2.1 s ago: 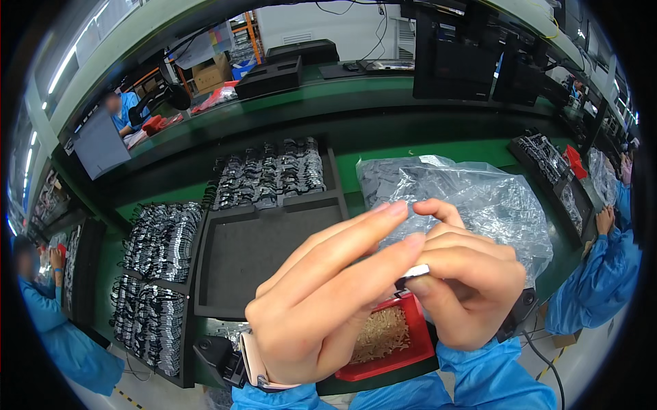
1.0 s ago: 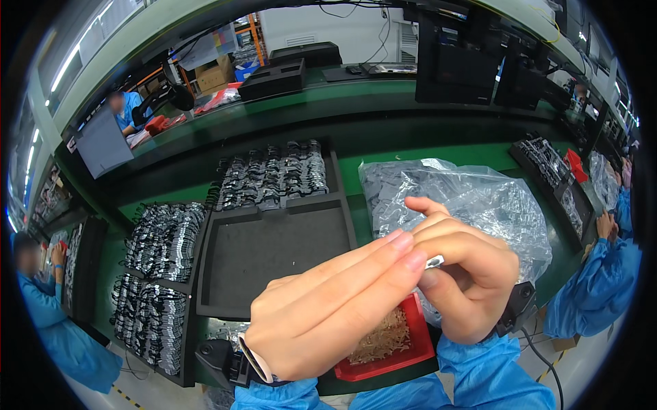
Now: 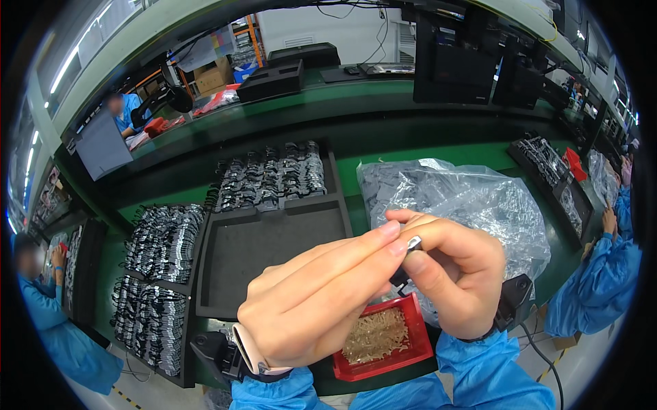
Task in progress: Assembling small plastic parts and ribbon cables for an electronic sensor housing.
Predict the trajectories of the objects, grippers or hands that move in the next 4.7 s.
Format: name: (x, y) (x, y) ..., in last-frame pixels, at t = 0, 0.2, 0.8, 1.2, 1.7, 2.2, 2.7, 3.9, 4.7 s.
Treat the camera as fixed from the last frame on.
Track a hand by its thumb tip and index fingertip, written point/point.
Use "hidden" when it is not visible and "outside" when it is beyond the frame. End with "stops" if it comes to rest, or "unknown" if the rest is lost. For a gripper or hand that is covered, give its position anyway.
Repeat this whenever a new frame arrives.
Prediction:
gray plastic housing with ribbon cable fitted: (409, 252) (404, 251) (397, 243) (327, 257) (341, 289) stops
left hand: (385, 275)/(388, 242) (380, 265)/(388, 238) (352, 264)/(375, 239) (296, 262)/(308, 250) (320, 294)/(326, 285) (268, 302)/(278, 289) (270, 342)/(271, 327) (277, 350)/(275, 344) (250, 368)/(249, 357)
right hand: (401, 259)/(394, 244) (396, 256)/(388, 245) (394, 229)/(377, 229) (438, 199)/(421, 211) (480, 191)/(442, 207) (484, 200)/(453, 209) (477, 217)/(450, 228) (462, 239)/(435, 245) (466, 238)/(442, 245)

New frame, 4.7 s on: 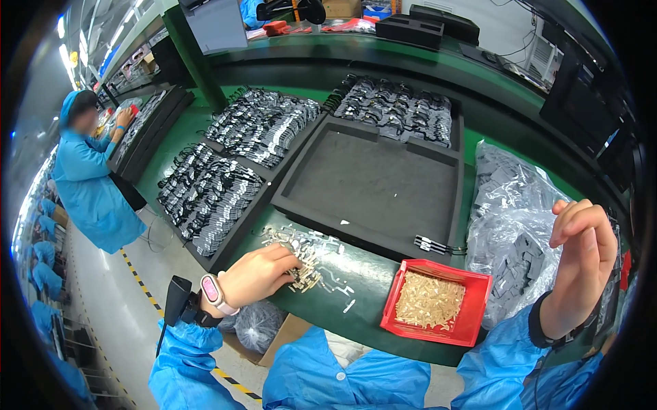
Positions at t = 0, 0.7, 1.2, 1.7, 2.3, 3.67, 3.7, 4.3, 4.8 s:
black ribbon cable: hidden (335, 288) (460, 215) (549, 201) hidden hidden hidden hidden hidden
left hand: (291, 279)/(297, 268) (318, 271)/(319, 265) (403, 203)/(412, 193) (488, 207)/(500, 181) (502, 235)/(513, 218) (485, 240)/(485, 234) (481, 249)/(480, 243) (452, 291)/(453, 284) (500, 285)/(509, 281)
right hand: (588, 229)/(565, 230) (575, 228)/(553, 228) (528, 239)/(523, 206) (554, 206)/(555, 183) (501, 238)/(525, 173) (575, 237)/(582, 231) (596, 238)/(599, 232) unknown

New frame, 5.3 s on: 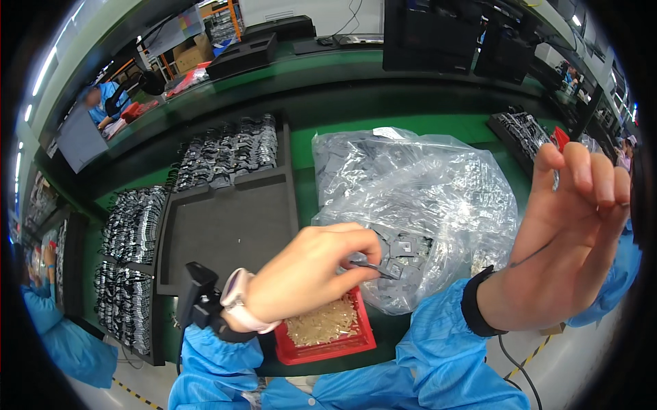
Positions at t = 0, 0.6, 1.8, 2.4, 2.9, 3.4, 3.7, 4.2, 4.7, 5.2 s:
black ribbon cable: (544, 246) (319, 291) (297, 272) (297, 269) (285, 276) (262, 252) (271, 255) (263, 234) (254, 199) (262, 240)
gray plastic housing plate: (372, 269) (251, 259) (234, 258) (237, 260) (238, 264) (229, 249) (235, 256) (231, 241) (242, 230) (317, 244)
left hand: (369, 273)/(372, 257) (256, 267)/(272, 243) (251, 283)/(258, 216) (250, 282)/(259, 223) (272, 298)/(260, 245) (245, 279)/(247, 229) (250, 285)/(252, 241) (260, 278)/(250, 238) (258, 236)/(224, 213) (255, 247)/(232, 212)
right hand: (617, 217)/(616, 207) (307, 271)/(303, 246) (281, 293)/(283, 274) (281, 293)/(281, 270) (280, 297)/(281, 275) (273, 275)/(270, 260) (272, 283)/(274, 271) (267, 273)/(264, 251) (278, 234)/(268, 207) (292, 219)/(280, 206)

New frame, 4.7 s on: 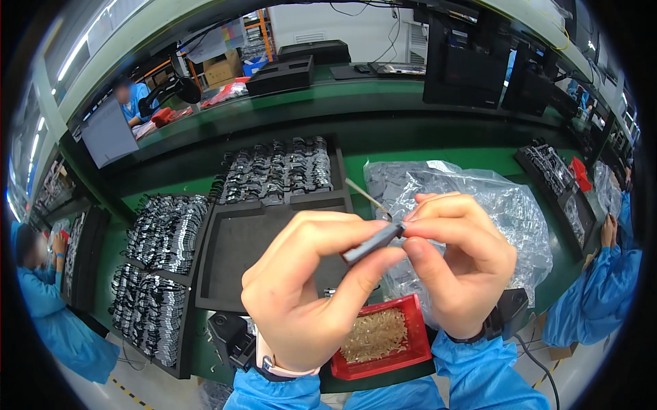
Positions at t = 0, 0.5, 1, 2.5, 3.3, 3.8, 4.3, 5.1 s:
black ribbon cable: (388, 215) (396, 251) (394, 259) (392, 268) (411, 229) (407, 234) (405, 239) (399, 234)
gray plastic housing plate: (373, 243) (440, 252) (436, 267) (411, 313) (447, 252) (443, 256) (442, 256) (434, 262)
left hand: (388, 248)/(370, 226) (386, 257)/(387, 225) (370, 240)/(380, 229) (356, 263)/(368, 249) (370, 256)/(389, 237) (372, 259)/(386, 241) (373, 259)/(382, 242) (359, 254)/(376, 239)
right hand: (397, 247)/(403, 222) (420, 233)/(407, 223) (414, 249)/(398, 239) (403, 282)/(412, 264) (435, 225)/(418, 218) (430, 228)/(415, 222) (428, 229)/(414, 222) (421, 234)/(408, 226)

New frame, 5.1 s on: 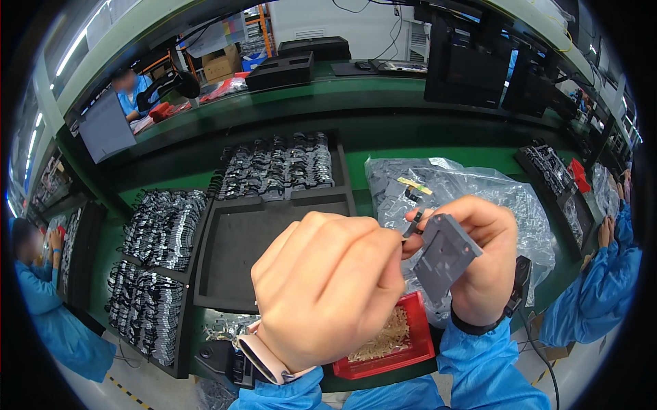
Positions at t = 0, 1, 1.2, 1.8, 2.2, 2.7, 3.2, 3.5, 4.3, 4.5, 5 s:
black ribbon cable: (412, 228) (510, 187) (503, 185) (403, 258) (417, 266) (443, 253) (441, 243) (423, 247) (395, 228) (380, 225) (366, 234)
gray plastic housing plate: (446, 256) (553, 193) (546, 193) (426, 239) (386, 253) (403, 246) (408, 245) (395, 257) (372, 251) (366, 249) (366, 250)
left hand: (371, 248)/(390, 232) (388, 313)/(384, 311) (391, 309)/(390, 303) (399, 264)/(411, 224) (371, 258)/(349, 228) (395, 262)/(374, 232) (400, 263)/(381, 236) (418, 268)/(399, 236) (407, 253)/(380, 236) (412, 252)/(378, 233) (391, 258)/(375, 234)
right hand: (433, 228)/(419, 220) (566, 182)/(526, 146) (544, 176)/(516, 147) (428, 287)/(440, 276) (434, 270)/(421, 233) (429, 268)/(431, 242) (427, 256)/(433, 240) (422, 268)/(429, 256) (405, 267)/(415, 249) (398, 269)/(408, 244) (392, 276)/(408, 245)

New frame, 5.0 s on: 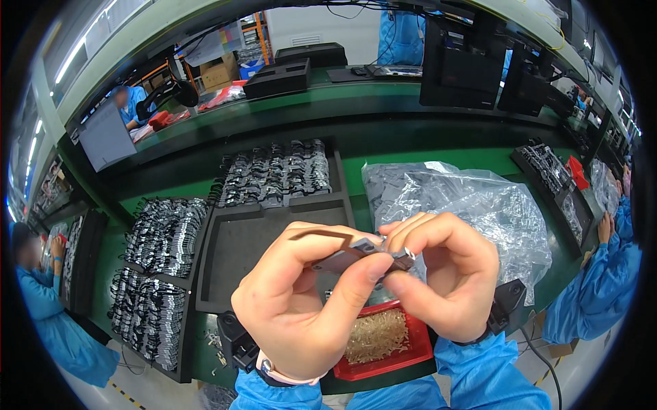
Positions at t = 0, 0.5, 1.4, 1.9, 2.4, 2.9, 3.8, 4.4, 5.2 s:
black ribbon cable: (354, 242) (413, 238) (410, 266) (408, 280) (400, 283) (485, 271) (429, 270) (412, 293) hidden
gray plastic housing plate: (354, 257) (406, 249) (414, 248) (421, 243) (409, 269) (503, 244) (424, 242) (421, 264) (424, 273)
left hand: (379, 265)/(361, 242) (379, 278)/(354, 212) (395, 272)/(391, 245) (390, 260)/(389, 236) (383, 260)/(378, 253) (380, 313)/(382, 309) (386, 272)/(397, 250) (384, 263)/(396, 250) (398, 269)/(404, 259)
right hand: (382, 282)/(396, 251) (433, 253)/(468, 168) (405, 258)/(412, 237) (414, 253)/(417, 239) (408, 272)/(405, 260) (515, 234)/(502, 221) (438, 244)/(432, 229) (413, 272)/(416, 255) (417, 280)/(419, 261)

